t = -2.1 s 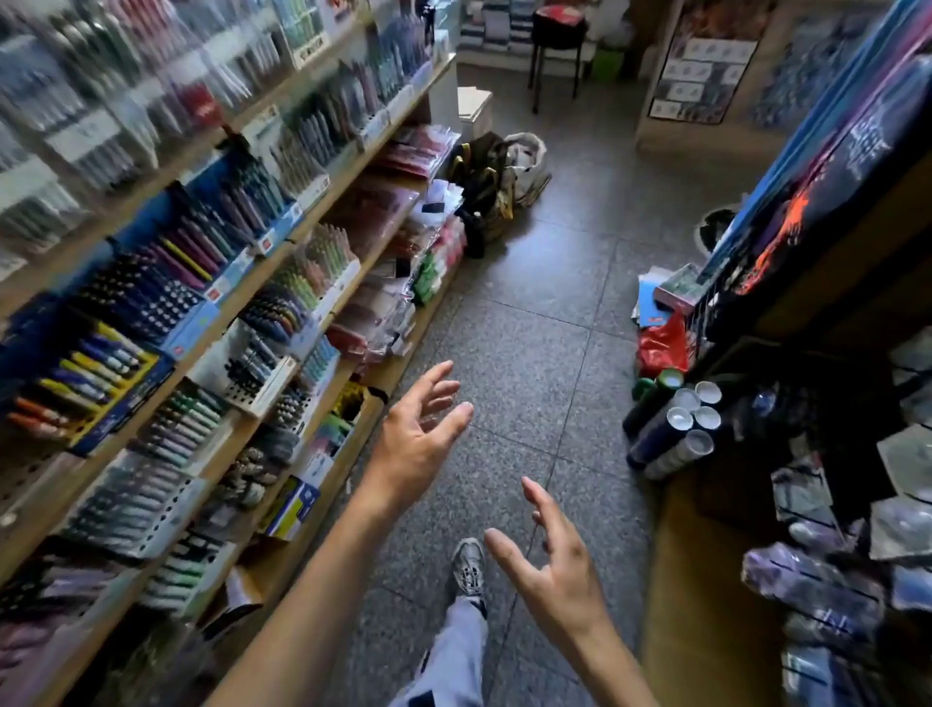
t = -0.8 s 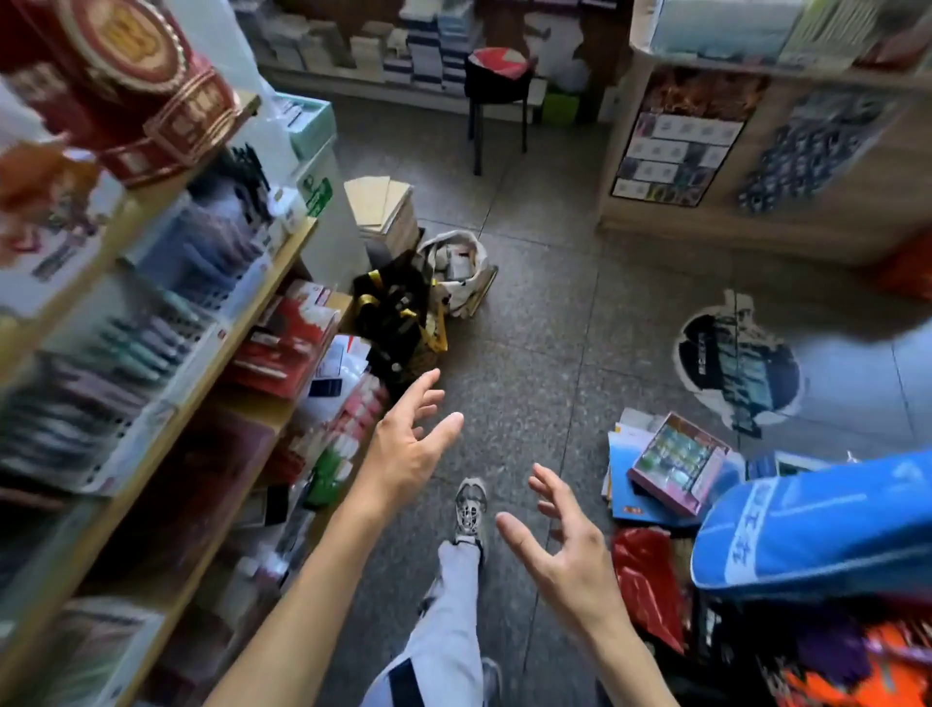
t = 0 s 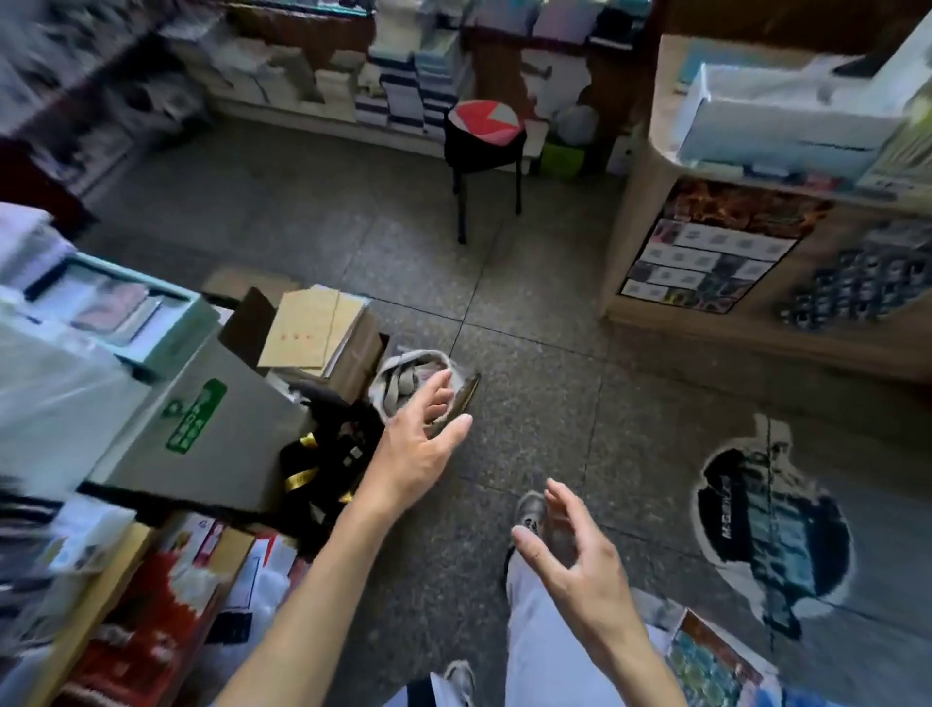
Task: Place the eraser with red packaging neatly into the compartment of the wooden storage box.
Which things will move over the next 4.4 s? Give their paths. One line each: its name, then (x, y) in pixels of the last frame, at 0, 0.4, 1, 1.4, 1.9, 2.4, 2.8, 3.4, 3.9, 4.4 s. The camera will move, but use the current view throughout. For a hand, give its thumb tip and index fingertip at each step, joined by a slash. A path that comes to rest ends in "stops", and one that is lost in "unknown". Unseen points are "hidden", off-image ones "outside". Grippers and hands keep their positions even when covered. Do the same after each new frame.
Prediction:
left hand: (471, 406)/(456, 362) (495, 188)/(478, 168) (474, 8)/outside outside outside outside outside (501, 1)/outside outside outside
right hand: (520, 517)/(543, 462) (554, 226)/(559, 221) (517, 23)/(524, 33) outside outside outside outside (508, 11)/(517, 13) outside outside

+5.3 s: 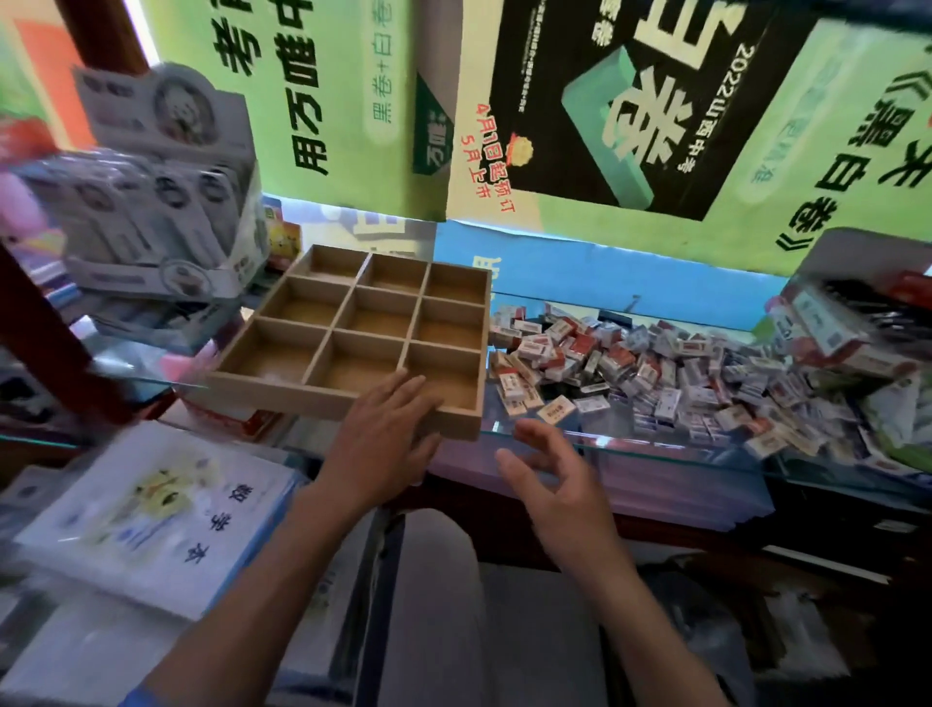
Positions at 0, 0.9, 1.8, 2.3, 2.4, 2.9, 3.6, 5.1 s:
left hand: (433, 437)/(436, 401) (429, 427)/(437, 397) (455, 426)/(453, 413) (466, 434)/(463, 417) (463, 434)/(467, 416) (440, 428)/(439, 388) (450, 398)/(430, 341) (437, 439)/(419, 344)
right hand: (498, 451)/(509, 420) (465, 437)/(480, 394) (481, 451)/(480, 404) (557, 430)/(561, 380) (554, 436)/(551, 388) (547, 434)/(543, 406) (561, 398)/(559, 367) (432, 384)/(434, 375)

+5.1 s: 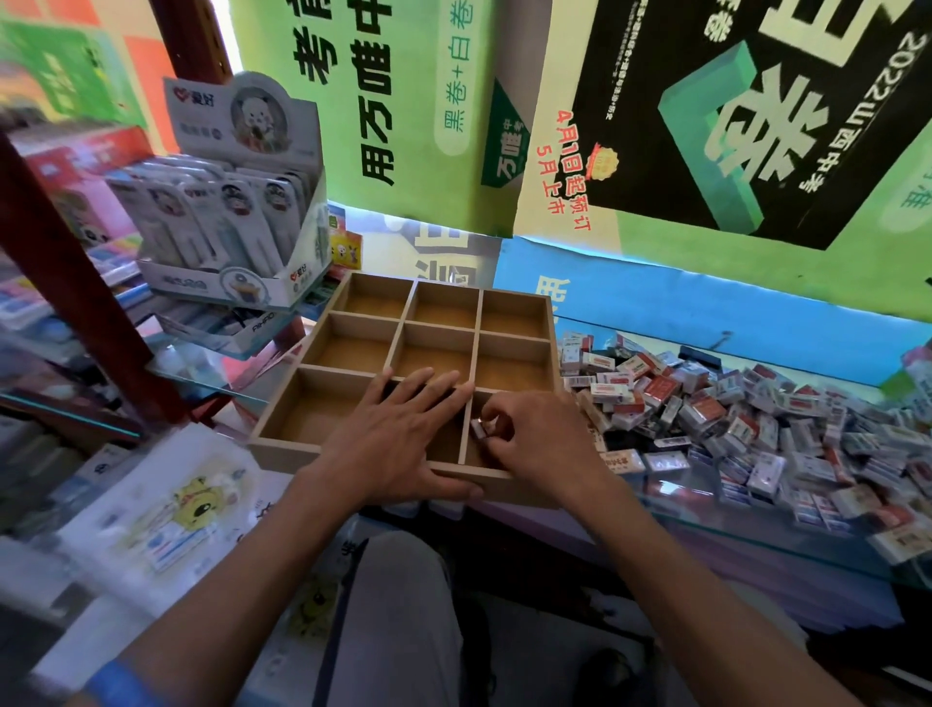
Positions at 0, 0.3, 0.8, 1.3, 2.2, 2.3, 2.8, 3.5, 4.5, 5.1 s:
red and white eraser: (479, 429) (486, 418) (496, 418) stops
red and white eraser: hidden hidden hidden (628, 415) (527, 423) (525, 422) (532, 423) stops
red and white eraser: hidden hidden hidden hidden hidden hidden hidden (684, 397) (492, 440) (495, 436)
left hand: (480, 488)/(471, 374) (481, 486)/(473, 375) (502, 442)/(480, 392) (506, 440)/(479, 393) (506, 446)/(486, 417) (505, 446)/(486, 416) (506, 445)/(485, 416) (510, 443)/(487, 417) (510, 455)/(488, 414) (510, 456)/(486, 422)
right hand: (481, 421)/(484, 411) (489, 407)/(498, 408) (597, 405)/(604, 382) (619, 429)/(621, 408) (525, 415)/(523, 409) (526, 414)/(525, 408) (564, 400)/(555, 396) (679, 413)/(673, 382) (495, 430)/(492, 425) (518, 403)/(521, 410)

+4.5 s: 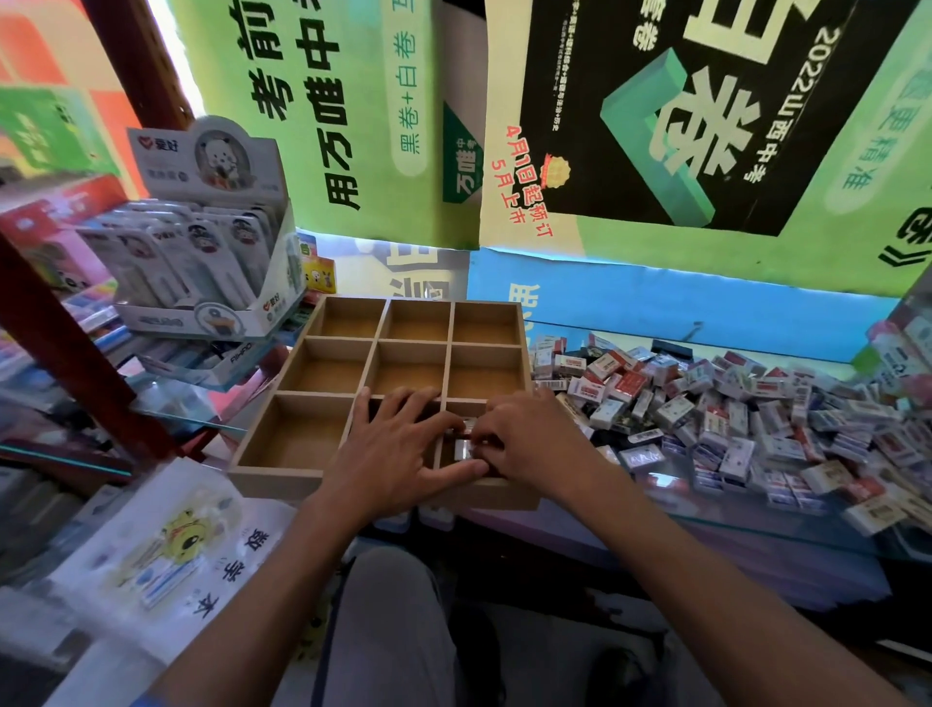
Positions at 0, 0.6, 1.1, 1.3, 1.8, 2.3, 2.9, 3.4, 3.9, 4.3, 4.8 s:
red and white eraser: hidden hidden hidden (622, 382) (596, 367) (498, 443) stops
red and white eraser: hidden hidden hidden hidden hidden hidden hidden hidden (601, 380) (618, 368) (469, 462)
left hand: (480, 462)/(462, 424) (480, 462)/(461, 431) (482, 463)/(459, 431) (482, 464)/(460, 432) (482, 464)/(459, 432) (481, 464)/(460, 433) (481, 463)/(460, 432) (480, 463)/(459, 433) (478, 457)/(460, 433) (453, 431)/(460, 428) (451, 430)/(459, 428)
right hand: (467, 439)/(466, 434) (487, 410)/(493, 417) (623, 396)/(624, 374) (635, 409)/(621, 380) (604, 363)/(593, 353) (494, 426)/(490, 421) (492, 441)/(498, 430) (576, 367)/(559, 346) (609, 388)/(596, 370) (617, 370)/(618, 364) (477, 458)/(473, 452)

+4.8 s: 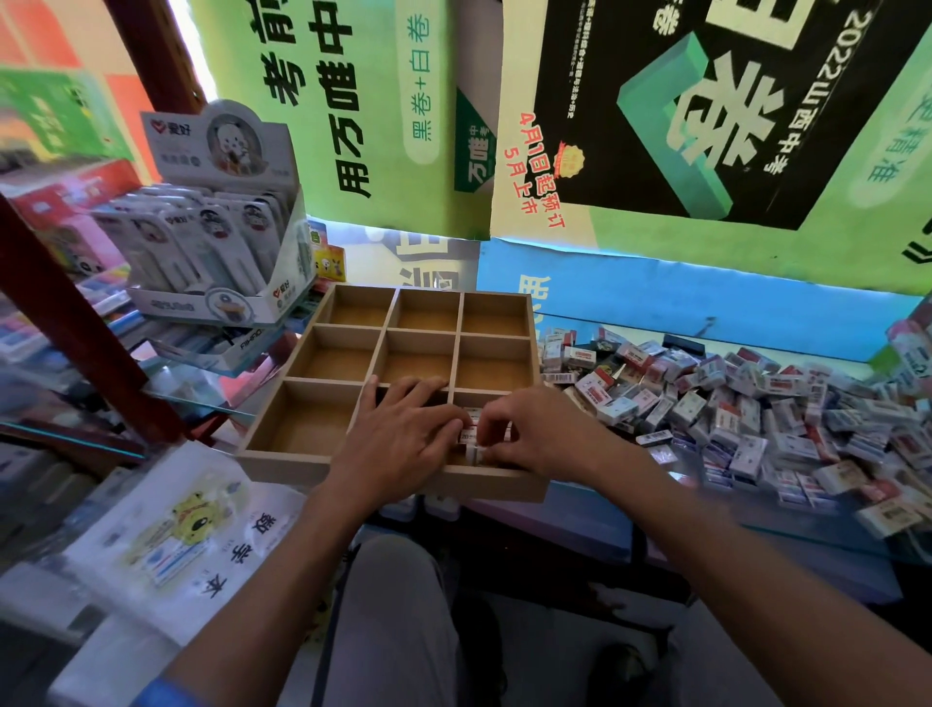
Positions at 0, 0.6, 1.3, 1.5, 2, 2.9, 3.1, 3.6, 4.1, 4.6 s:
red and white eraser: hidden hidden (739, 405) (740, 412) (639, 385) (522, 446) (522, 448) (506, 457) stops
right hand: (483, 449)/(479, 442) (470, 443)/(493, 468) (714, 394)/(738, 407) (706, 415)/(732, 409) (644, 394)/(636, 357) (536, 456)/(533, 446) (530, 460)/(532, 451) (506, 460)/(513, 455) (502, 455)/(515, 452) (527, 392)/(531, 398)

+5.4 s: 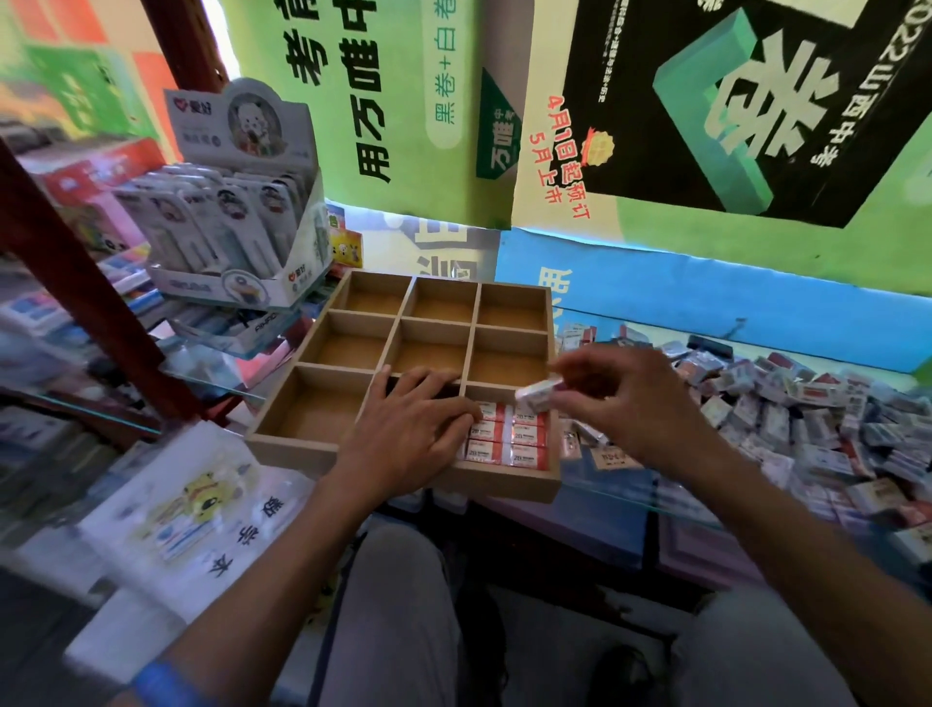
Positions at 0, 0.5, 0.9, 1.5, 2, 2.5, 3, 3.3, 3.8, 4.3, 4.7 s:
red and white eraser: (540, 392) (480, 463) stops
red and white eraser: hidden hidden hidden (633, 330) (556, 357) (518, 461) stops
right hand: (543, 400)/(546, 375) (487, 463)/(487, 462) (640, 333)/(631, 322) (625, 326)/(628, 325) (561, 361)/(568, 350) (521, 457)/(511, 457) (522, 475)/(519, 467) (544, 440)/(538, 443) (665, 375)/(671, 369) (602, 373)/(589, 346) (627, 394)/(619, 383)

